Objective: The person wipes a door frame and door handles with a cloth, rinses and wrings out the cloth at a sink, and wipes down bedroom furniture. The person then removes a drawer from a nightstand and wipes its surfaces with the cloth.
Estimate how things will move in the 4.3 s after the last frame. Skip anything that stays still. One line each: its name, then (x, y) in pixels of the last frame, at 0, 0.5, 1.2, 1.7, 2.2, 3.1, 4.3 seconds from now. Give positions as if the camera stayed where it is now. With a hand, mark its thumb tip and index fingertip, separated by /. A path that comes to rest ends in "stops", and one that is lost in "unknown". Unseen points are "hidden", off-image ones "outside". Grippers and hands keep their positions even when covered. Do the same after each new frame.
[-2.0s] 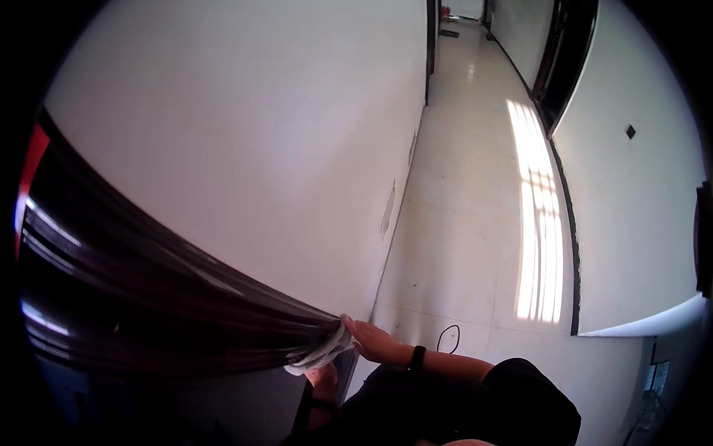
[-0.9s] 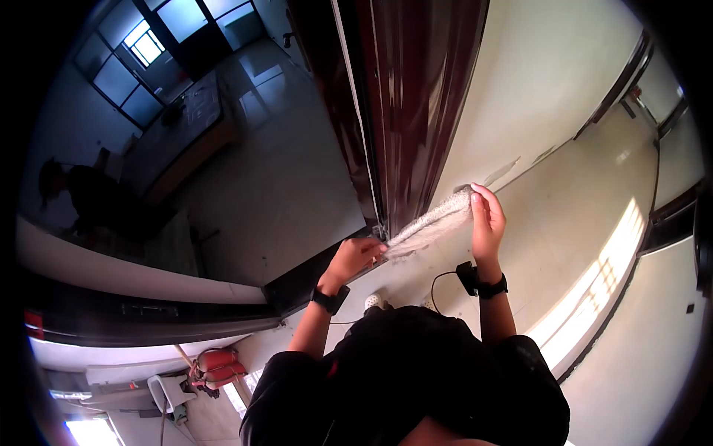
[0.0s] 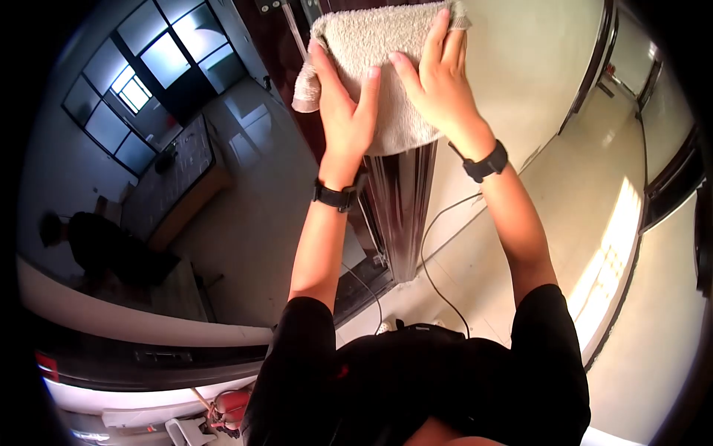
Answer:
light gray cloth: (381, 67) (389, 149) (393, 198) (383, 159) (380, 208) (263, 251) (254, 151)
left hand: (381, 77)/(316, 48) (378, 166)/(348, 153) (379, 189)/(355, 170) (371, 153)/(354, 140) (384, 206)/(375, 197) (260, 256)/(264, 255) (237, 154)/(239, 153)
right hand: (392, 64)/(443, 18) (402, 154)/(424, 125) (399, 190)/(419, 160) (397, 157)/(407, 150) (400, 206)/(409, 198) (282, 238)/(283, 231) (269, 145)/(272, 142)

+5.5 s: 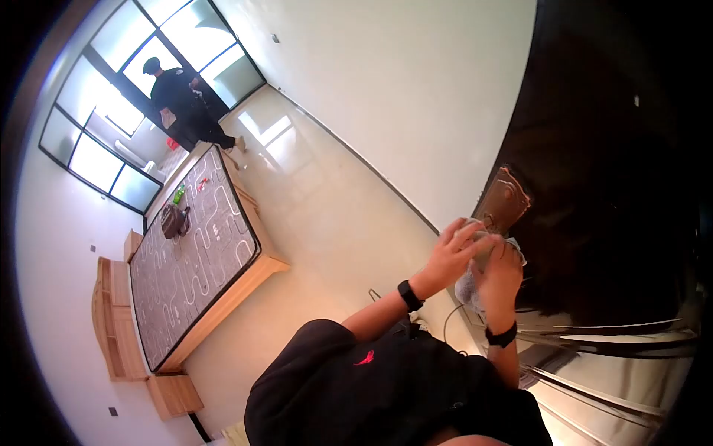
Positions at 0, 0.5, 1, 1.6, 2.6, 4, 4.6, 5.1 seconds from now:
light gray cloth: (479, 254) (485, 257) (493, 261) (501, 276) (494, 227) outside outside outside
left hand: (474, 247)/(495, 235) (481, 252)/(510, 242) (475, 258)/(500, 256) (458, 261)/(468, 254) (469, 231)/(474, 216) outside/(593, 439) outside outside
right hand: (479, 259)/(500, 236) (482, 253)/(503, 241) (480, 256)/(501, 247) (506, 282)/(517, 275) (489, 251)/(507, 235) outside unknown

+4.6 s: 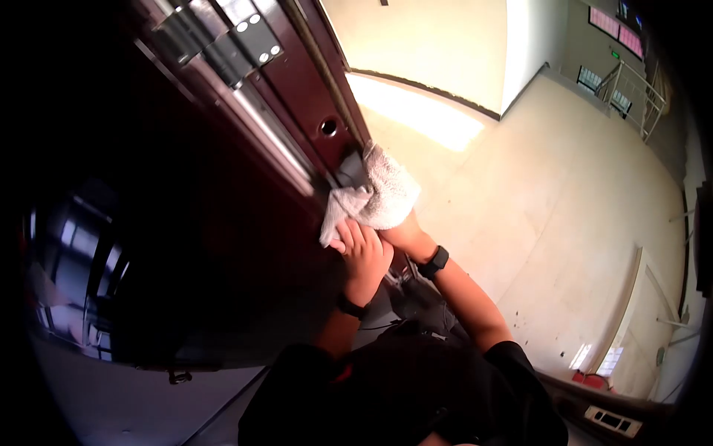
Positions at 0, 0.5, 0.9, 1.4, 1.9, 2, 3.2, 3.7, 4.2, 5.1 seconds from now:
light gray cloth: (373, 195) (382, 159) (380, 141) (419, 189) (443, 241) (485, 295) (647, 383) hidden hidden hidden
left hand: (377, 228)/(359, 221) (396, 184)/(378, 168) (398, 148)/(370, 135) (419, 205)/(402, 203) (476, 256)/(458, 265) (516, 279)/(495, 316) (667, 348)/(667, 361) unknown
right hand: (356, 193)/(364, 161) (367, 158)/(357, 121) (367, 155)/(351, 134) (406, 197)/(379, 187) (444, 259)/(416, 243) (491, 314)/(469, 329) (615, 426)/(609, 438) unknown

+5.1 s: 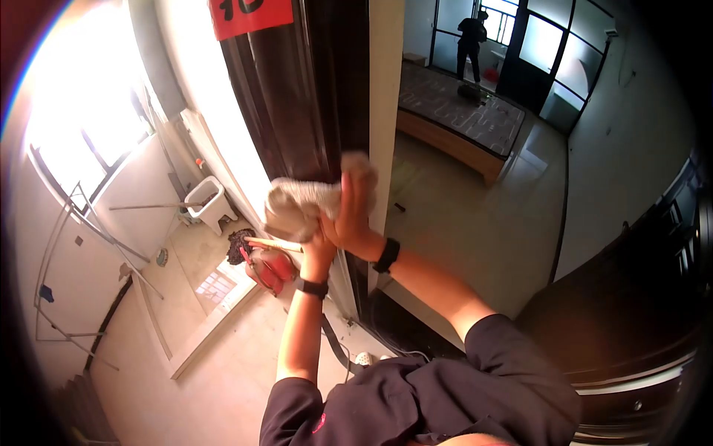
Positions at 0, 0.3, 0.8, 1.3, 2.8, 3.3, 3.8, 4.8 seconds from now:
light gray cloth: (312, 203) (330, 278) (318, 296) (257, 326) (287, 310) (304, 191) (346, 194) (291, 317)
left hand: (333, 227)/(325, 211) (336, 282)/(329, 271) (334, 318)/(339, 305) (279, 336)/(273, 301) (292, 321)/(296, 293) (295, 200)/(290, 184) (327, 206)/(322, 199) (275, 310)/(278, 308)
right hand: (325, 219)/(344, 185) (346, 279)/(357, 242) (306, 335)/(293, 324) (300, 362)/(293, 351) (323, 315)/(333, 300) (309, 181)/(329, 145) (353, 207)/(373, 184) (286, 317)/(290, 311)

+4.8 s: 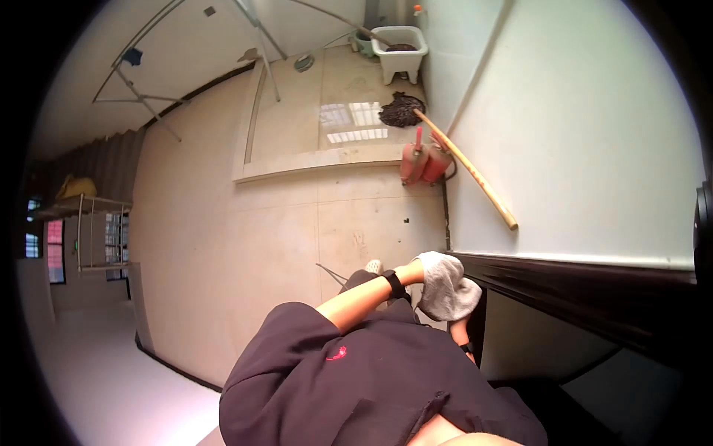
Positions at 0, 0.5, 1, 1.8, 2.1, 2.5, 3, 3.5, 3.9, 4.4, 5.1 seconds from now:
light gray cloth: (448, 285) (315, 151) (285, 46) (288, 9) (327, 2) outside (400, 18) (418, 20) stops
orange faucet knob: (418, 9) (418, 9) (418, 9) (418, 9) (418, 9) (418, 9) (427, 11) (429, 11) (431, 18) (431, 18) (427, 10)
left hand: (442, 268)/(444, 266) (280, 152)/(288, 147) (291, 74)/(286, 55) (292, 5)/(294, 6) (326, 0)/outside outside (398, 16)/(401, 19) (415, 18)/(420, 22) stops
right hand: (443, 279)/(448, 272) (317, 143)/(323, 148) (271, 48)/(271, 51) outside outside (420, 1)/(429, 3) (426, 9)/(430, 8) (425, 7)/(431, 8) (421, 19)/(423, 27) (413, 17)/(418, 19) (424, 6)/(428, 3)

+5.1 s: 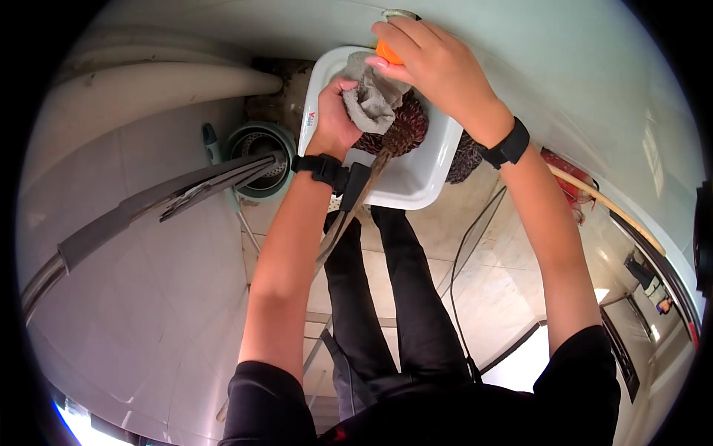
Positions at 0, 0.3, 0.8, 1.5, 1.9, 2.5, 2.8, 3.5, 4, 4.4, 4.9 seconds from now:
light gray cloth: (372, 97) (372, 98) (376, 98) (375, 94) (372, 95) (363, 88) (369, 125) (367, 111) (369, 131) (367, 124) (321, 88)
left hand: (355, 77)/(374, 65) (358, 73)/(380, 69) (342, 65)/(379, 69) (348, 68)/(346, 59) (350, 61)/(378, 64) (325, 75)/(349, 91) (350, 91)/(366, 93) (360, 111)/(364, 97) (358, 130)/(361, 110) (351, 123)/(346, 123) (281, 84)/(305, 75)
right hand: (375, 58)/(378, 25) (379, 56)/(375, 27) (412, 78)/(418, 54) (414, 105)/(421, 91) (369, 107)/(371, 83) (379, 106)/(374, 87) (385, 144)/(374, 122) (382, 91)/(380, 102) (368, 115)/(357, 129) (373, 91)/(379, 95) (367, 77)/(364, 72)

